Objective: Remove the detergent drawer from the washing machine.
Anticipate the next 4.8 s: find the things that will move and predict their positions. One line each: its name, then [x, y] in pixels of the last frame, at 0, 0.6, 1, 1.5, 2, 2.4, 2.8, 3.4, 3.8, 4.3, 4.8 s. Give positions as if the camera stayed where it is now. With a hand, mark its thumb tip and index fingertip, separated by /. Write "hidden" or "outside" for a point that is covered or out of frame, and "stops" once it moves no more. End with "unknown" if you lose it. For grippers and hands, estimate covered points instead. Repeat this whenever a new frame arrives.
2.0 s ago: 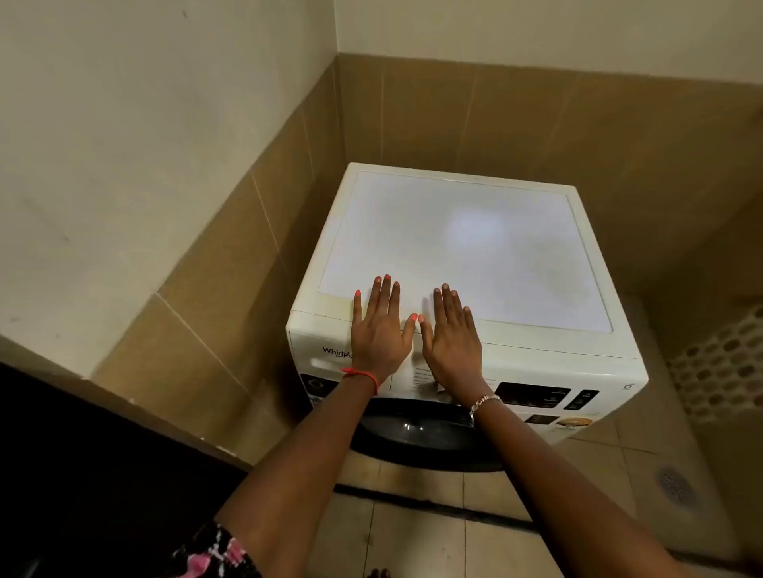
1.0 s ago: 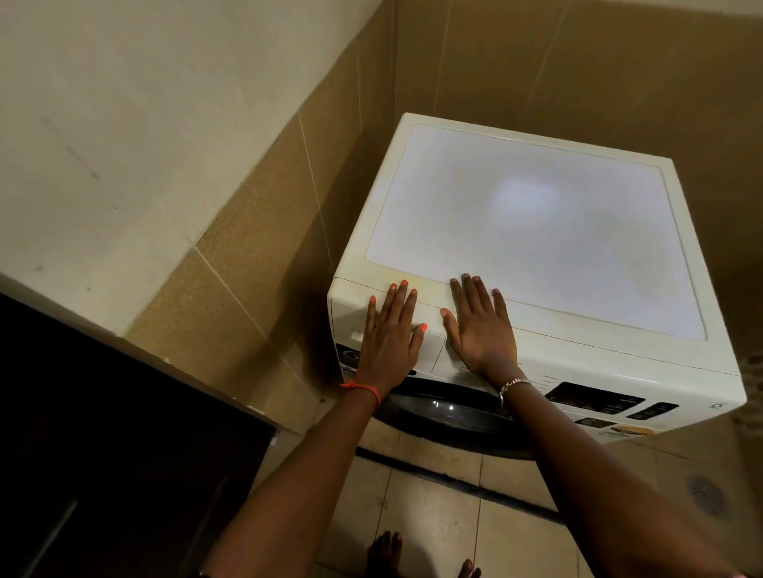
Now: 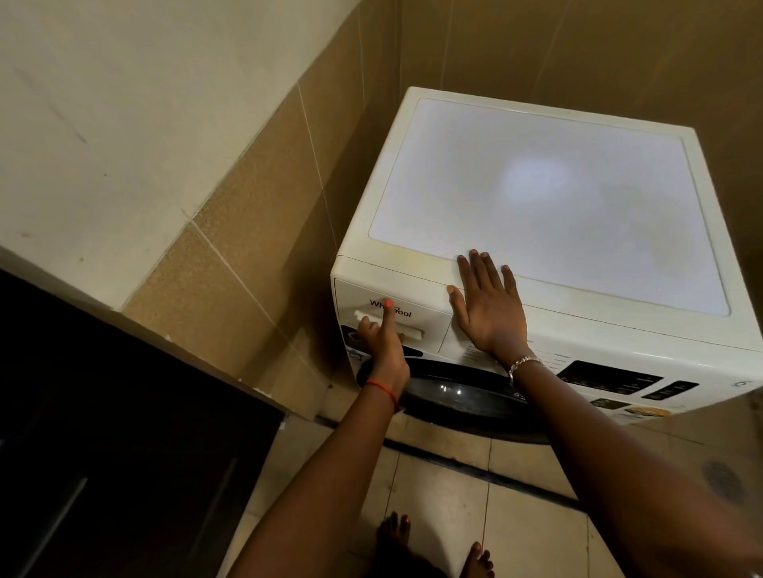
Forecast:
white detergent drawer: [390, 313] [390, 321] [388, 330] [382, 349] [380, 357] [376, 360] [377, 364] [377, 363] [377, 359] [374, 372] [361, 401]
left hand: [393, 301]/[380, 308] [387, 309]/[396, 308] [379, 340]/[386, 337] [371, 374]/[377, 364] [364, 393]/[372, 386] [363, 399]/[372, 396] [362, 399]/[369, 395] [362, 399]/[372, 390] [362, 402]/[369, 392] [356, 420]/[368, 409] [348, 460]/[343, 447]
right hand: [455, 288]/[464, 256] [455, 287]/[462, 255] [456, 287]/[463, 255] [456, 288]/[463, 256] [457, 289]/[464, 256] [457, 289]/[465, 257] [454, 299]/[466, 267] [427, 358]/[418, 314] [431, 349]/[420, 309] [419, 375]/[413, 322] [434, 357]/[434, 329]

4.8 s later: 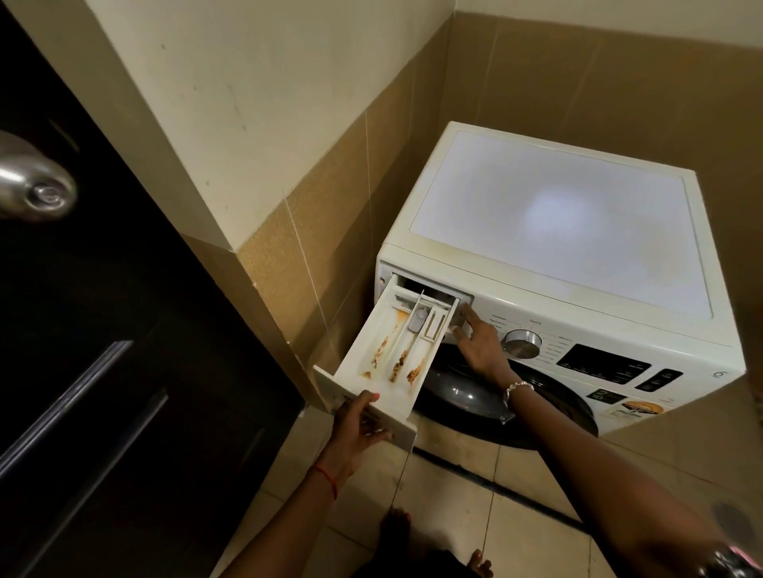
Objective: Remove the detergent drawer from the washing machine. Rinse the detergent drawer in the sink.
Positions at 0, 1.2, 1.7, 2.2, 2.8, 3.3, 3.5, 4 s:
white detergent drawer: [395, 354] [595, 355] outside outside hidden hidden outside outside
left hand: [381, 399]/[376, 392] [531, 339]/[521, 334] outside outside outside outside outside outside
right hand: [457, 326]/[458, 306] [710, 360]/[708, 339] outside unknown

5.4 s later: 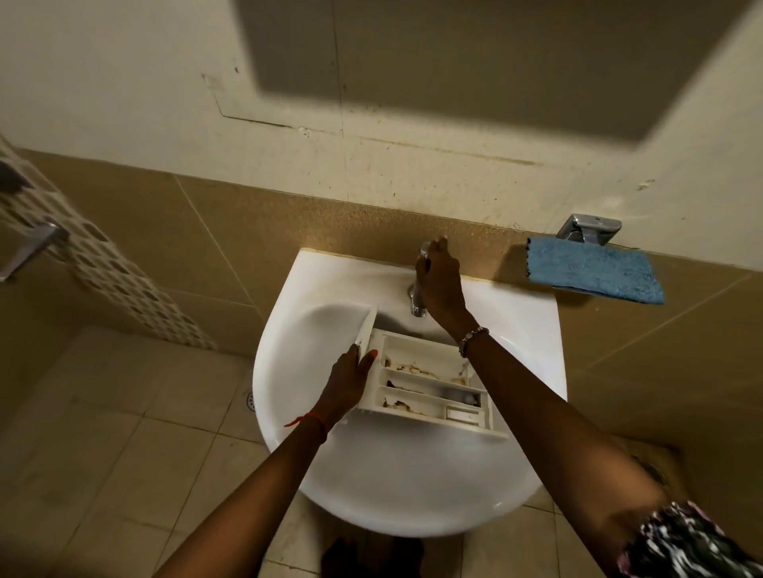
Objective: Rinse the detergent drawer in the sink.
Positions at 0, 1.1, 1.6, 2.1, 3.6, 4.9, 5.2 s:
right hand: [422, 256]/[425, 246] [440, 308]/[434, 305] [405, 312]/[407, 304] [409, 329]/[401, 339] [390, 374]/[389, 369] [410, 339]/[402, 352] [428, 316]/[416, 328]

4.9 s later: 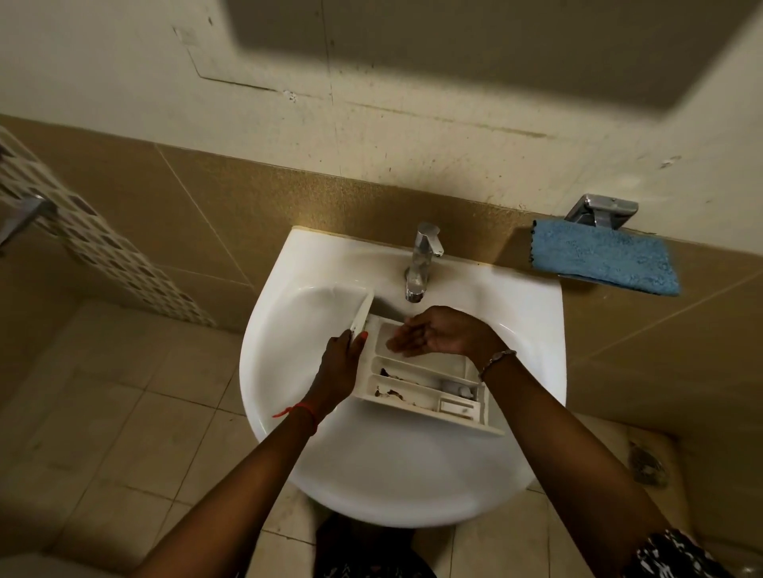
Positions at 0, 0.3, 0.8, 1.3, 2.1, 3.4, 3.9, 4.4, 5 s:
right hand: [404, 325]/[394, 338] [424, 301]/[411, 313] [392, 325]/[383, 334] [416, 311]/[401, 321] [388, 379]/[388, 383] [400, 297]/[401, 289] [383, 355]/[376, 374] [379, 379]/[383, 393] [430, 403]/[425, 399]

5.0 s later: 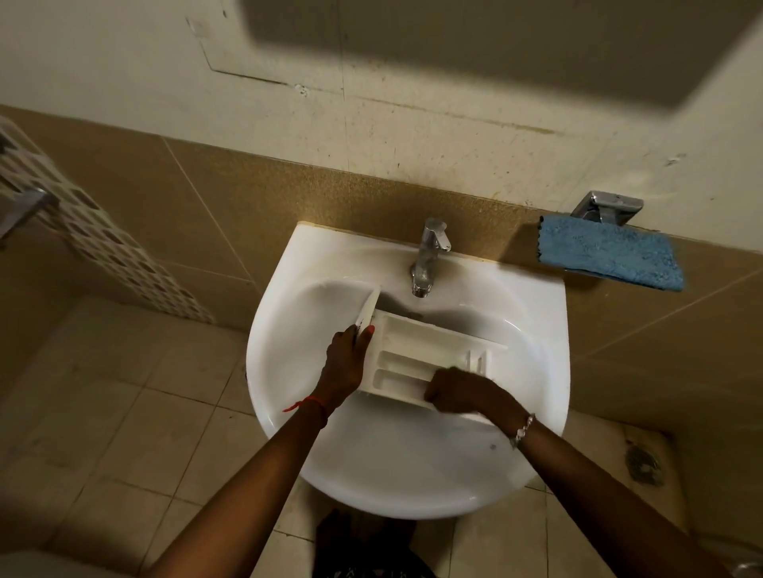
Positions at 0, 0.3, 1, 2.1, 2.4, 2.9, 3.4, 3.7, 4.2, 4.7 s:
white detergent drawer: [429, 364] [430, 371] [426, 374] [423, 369] [426, 371] [424, 368] [425, 369] [429, 370] [417, 358] [416, 346]
left hand: [371, 327]/[370, 337] [369, 327]/[370, 341] [370, 326]/[370, 326] [368, 327]/[371, 331] [363, 325]/[374, 328] [365, 324]/[376, 328] [365, 325]/[379, 331] [366, 330]/[374, 338] [349, 332]/[354, 317] [357, 317]/[363, 319]
right hand: [435, 397]/[430, 393] [415, 296]/[402, 300] [393, 333]/[393, 344] [403, 299]/[397, 294] [395, 338]/[373, 353] [418, 293]/[407, 290] [407, 307]/[389, 312] [439, 329]/[438, 325] [451, 335]/[447, 325] [438, 333]/[435, 333]

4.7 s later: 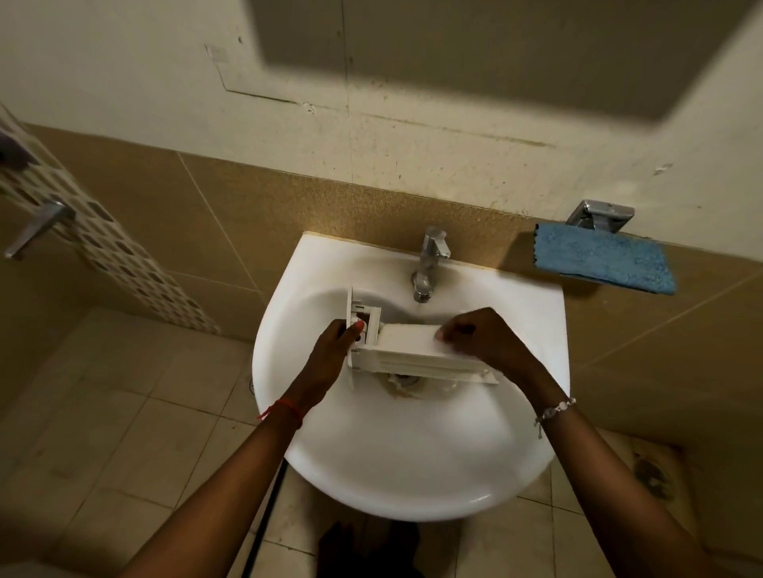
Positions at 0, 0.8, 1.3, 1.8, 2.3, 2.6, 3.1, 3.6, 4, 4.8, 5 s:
white detergent drawer: [417, 350] [411, 346] [415, 349] [418, 349] [415, 346] [425, 348] [426, 349] [415, 382] [408, 386] stops
left hand: [360, 322]/[366, 324] [355, 327]/[369, 322] [356, 327]/[371, 325] [356, 329]/[371, 322] [356, 327]/[371, 323] [357, 326]/[374, 316] [357, 330]/[367, 317] [344, 417]/[353, 359] [331, 421]/[347, 370] [335, 322]/[349, 317] [343, 329]/[365, 330]
right hand: [439, 337]/[436, 337] [422, 299]/[421, 289] [420, 301]/[415, 318] [450, 296]/[432, 292] [439, 302]/[441, 293] [474, 302]/[471, 320] [497, 332]/[501, 340] [489, 398]/[493, 388] [448, 308]/[441, 324] [409, 325]/[412, 325] [405, 346]/[405, 373]

